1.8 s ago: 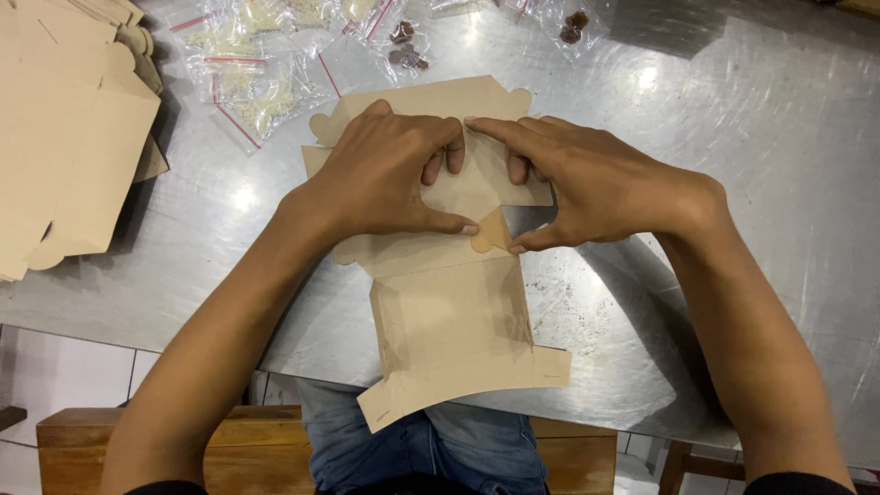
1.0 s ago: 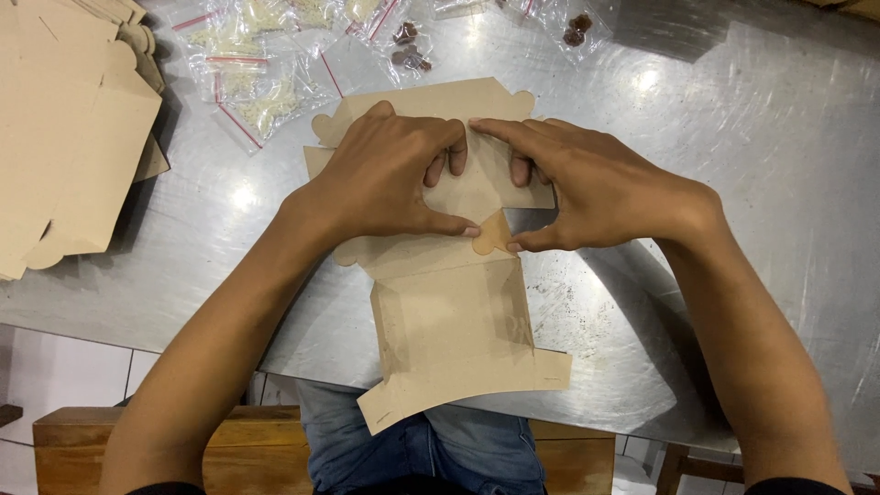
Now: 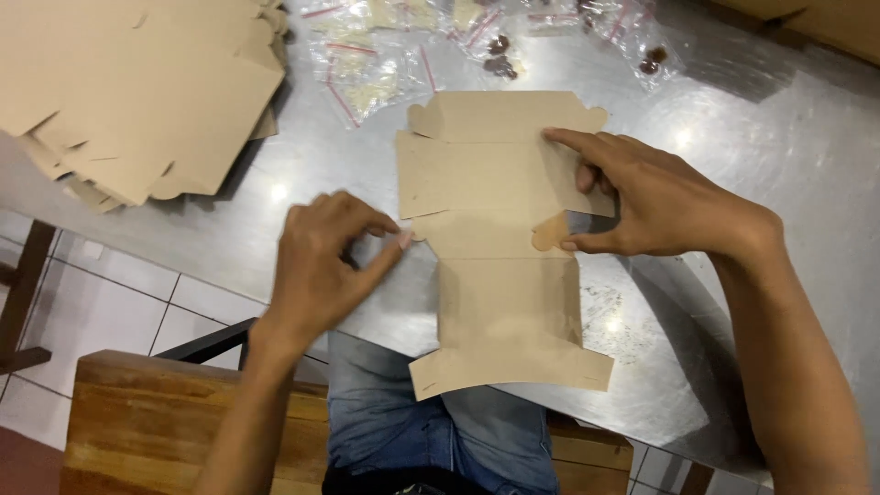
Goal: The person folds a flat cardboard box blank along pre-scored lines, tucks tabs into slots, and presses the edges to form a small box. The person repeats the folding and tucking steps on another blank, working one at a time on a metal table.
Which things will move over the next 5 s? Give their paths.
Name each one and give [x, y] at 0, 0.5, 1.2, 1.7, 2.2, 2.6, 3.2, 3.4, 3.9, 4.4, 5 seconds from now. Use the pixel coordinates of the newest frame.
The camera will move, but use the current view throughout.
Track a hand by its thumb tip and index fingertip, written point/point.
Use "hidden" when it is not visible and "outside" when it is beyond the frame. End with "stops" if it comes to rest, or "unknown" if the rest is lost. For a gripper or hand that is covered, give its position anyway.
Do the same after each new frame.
left hand: [409, 238]/[393, 237] [431, 265]/[432, 238] [437, 225]/[438, 217] [450, 232]/[434, 197] [438, 256]/[436, 196] [434, 250]/[435, 194] [446, 212]/[439, 178] [445, 226]/[440, 178] [434, 257]/[441, 184] [438, 239]/[440, 183] [445, 215]/[439, 177]
right hand: [569, 250]/[544, 137] [513, 225]/[496, 167] [489, 255]/[460, 231] [488, 251]/[460, 230] stops

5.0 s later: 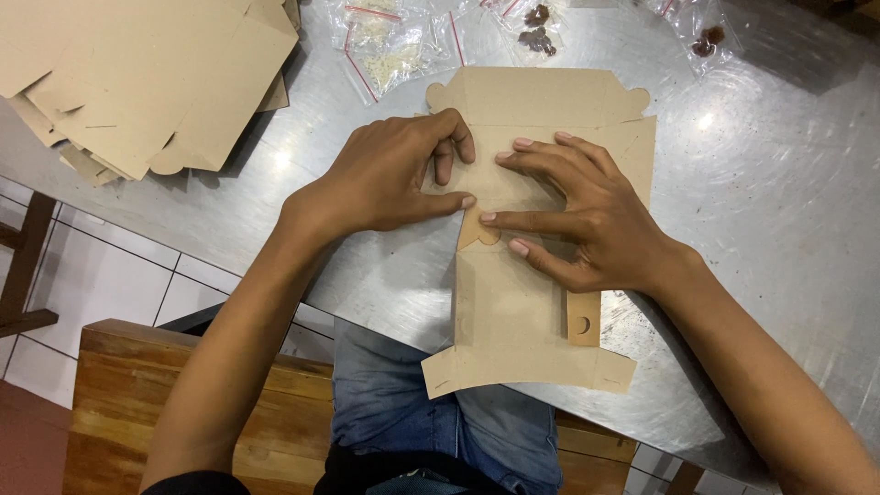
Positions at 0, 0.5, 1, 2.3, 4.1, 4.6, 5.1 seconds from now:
flat brown cardboard box blank: [529, 227] [530, 227] [530, 228] [530, 230] [528, 219] [521, 210] [526, 210]
left hand: [468, 205]/[463, 164] [465, 222]/[466, 168] [456, 249]/[466, 169] [467, 205]/[462, 166] [446, 284]/[432, 267] unknown
right hand: [511, 241]/[483, 222] [511, 240]/[485, 222] [512, 242]/[483, 222] [513, 241]/[486, 225] [610, 204]/[629, 190] [615, 200]/[617, 201] [634, 189]/[596, 159]

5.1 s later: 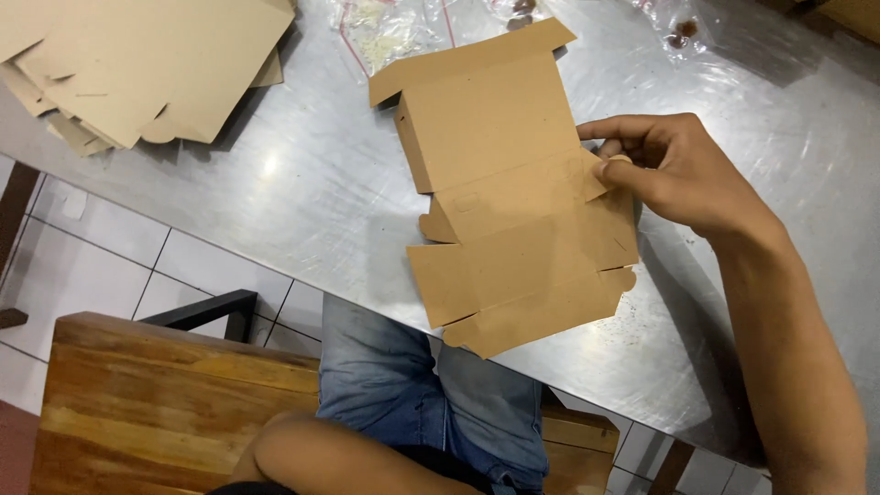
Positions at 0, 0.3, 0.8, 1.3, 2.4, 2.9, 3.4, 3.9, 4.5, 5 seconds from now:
flat brown cardboard box blank: [506, 193] [505, 200] [491, 226] [495, 207] [488, 200] [494, 198] stops
right hand: [606, 169]/[572, 143] [618, 178]/[565, 140] [595, 143]/[558, 133] [608, 133]/[617, 94] [601, 212]/[601, 196] [626, 207]/[611, 191] [591, 188]/[579, 186] [559, 217]/[578, 184] [558, 176]/[590, 164] [562, 197]/[584, 162]

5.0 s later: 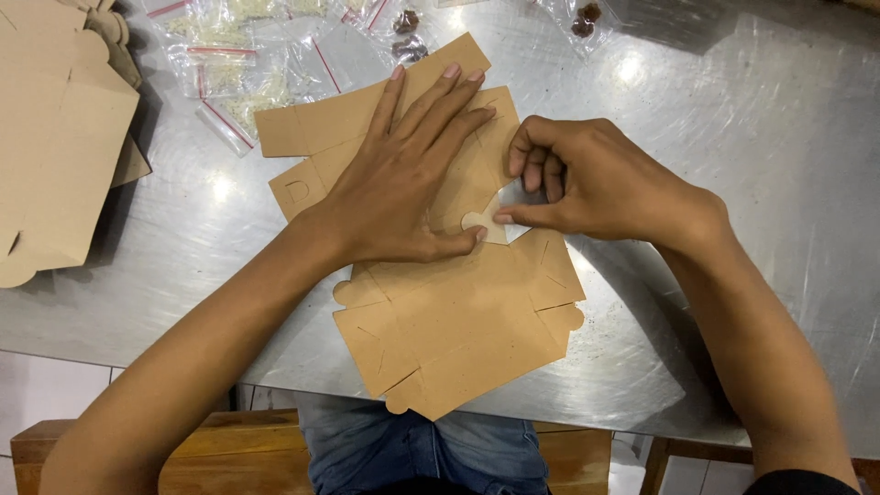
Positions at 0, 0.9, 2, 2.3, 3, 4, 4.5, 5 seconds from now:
flat brown cardboard box blank: [428, 234] [428, 234] [427, 236] [427, 236] [428, 235] [427, 235] [430, 236] [425, 257]
left hand: [485, 238]/[493, 115] [485, 239]/[494, 115] [482, 238]/[493, 116] [482, 238]/[493, 116] [473, 224]/[494, 114] [469, 225]/[492, 113] [468, 225]/[489, 110] [340, 325]/[318, 291]
right hand: [503, 223]/[518, 182] [501, 234]/[513, 181] [500, 232]/[512, 178] [509, 249]/[511, 181] [493, 241]/[511, 177] [500, 220]/[511, 174] [508, 248]/[510, 179] [470, 267]/[457, 258]

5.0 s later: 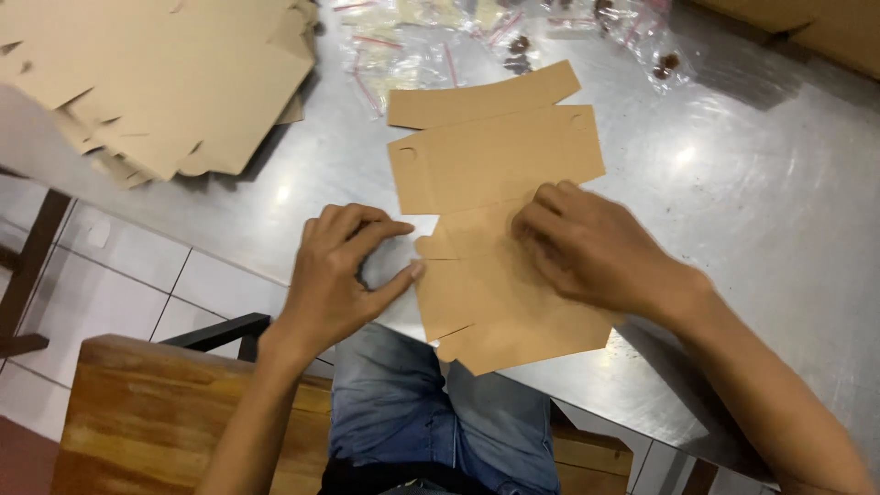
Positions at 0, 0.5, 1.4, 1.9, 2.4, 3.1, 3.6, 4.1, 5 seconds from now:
left hand: [420, 263]/[409, 231] [424, 259]/[412, 229] [429, 215]/[439, 167] [436, 209]/[439, 156] [451, 220]/[441, 155] [460, 243]/[444, 156] [438, 214]/[440, 151] [455, 234]/[444, 151] [436, 220]/[443, 155]
right hand: [535, 242]/[525, 232] [472, 263]/[458, 245] [487, 250]/[472, 243] [485, 247]/[468, 240] [481, 246]/[469, 235] [491, 251]/[459, 236] [493, 250]/[459, 237] [491, 241]/[464, 232] [491, 243]/[465, 234]

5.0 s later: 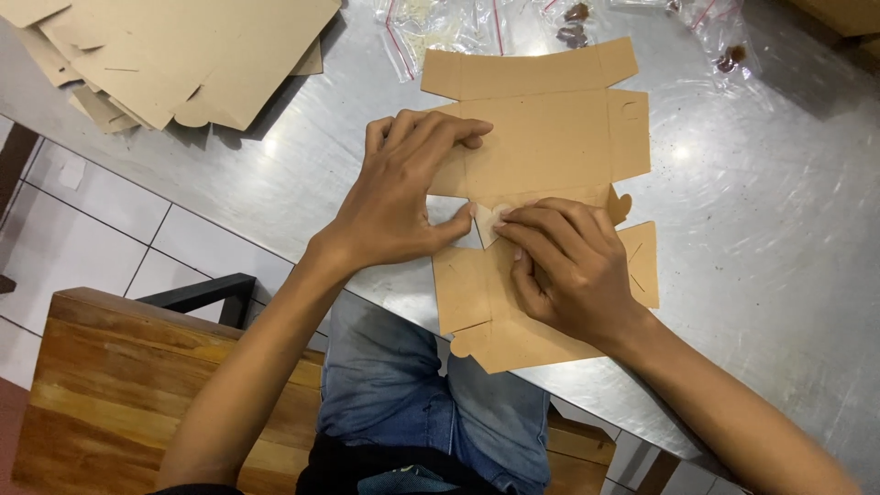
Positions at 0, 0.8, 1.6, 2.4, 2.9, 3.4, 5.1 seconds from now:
flat brown cardboard box blank: [539, 210] [538, 210] [538, 207] [561, 225] [656, 328] [536, 187] [595, 234]
left hand: [469, 208]/[487, 136] [493, 229]/[493, 140] [472, 208]/[489, 142] [482, 237]/[498, 231] [529, 202]/[506, 182] [463, 170]/[458, 162] [601, 187]/[601, 155]
right hand: [527, 240]/[500, 228] [527, 239]/[502, 228] [527, 236]/[500, 225] [659, 225]/[626, 203] [734, 242]/[735, 211] [611, 175]/[632, 170] outside

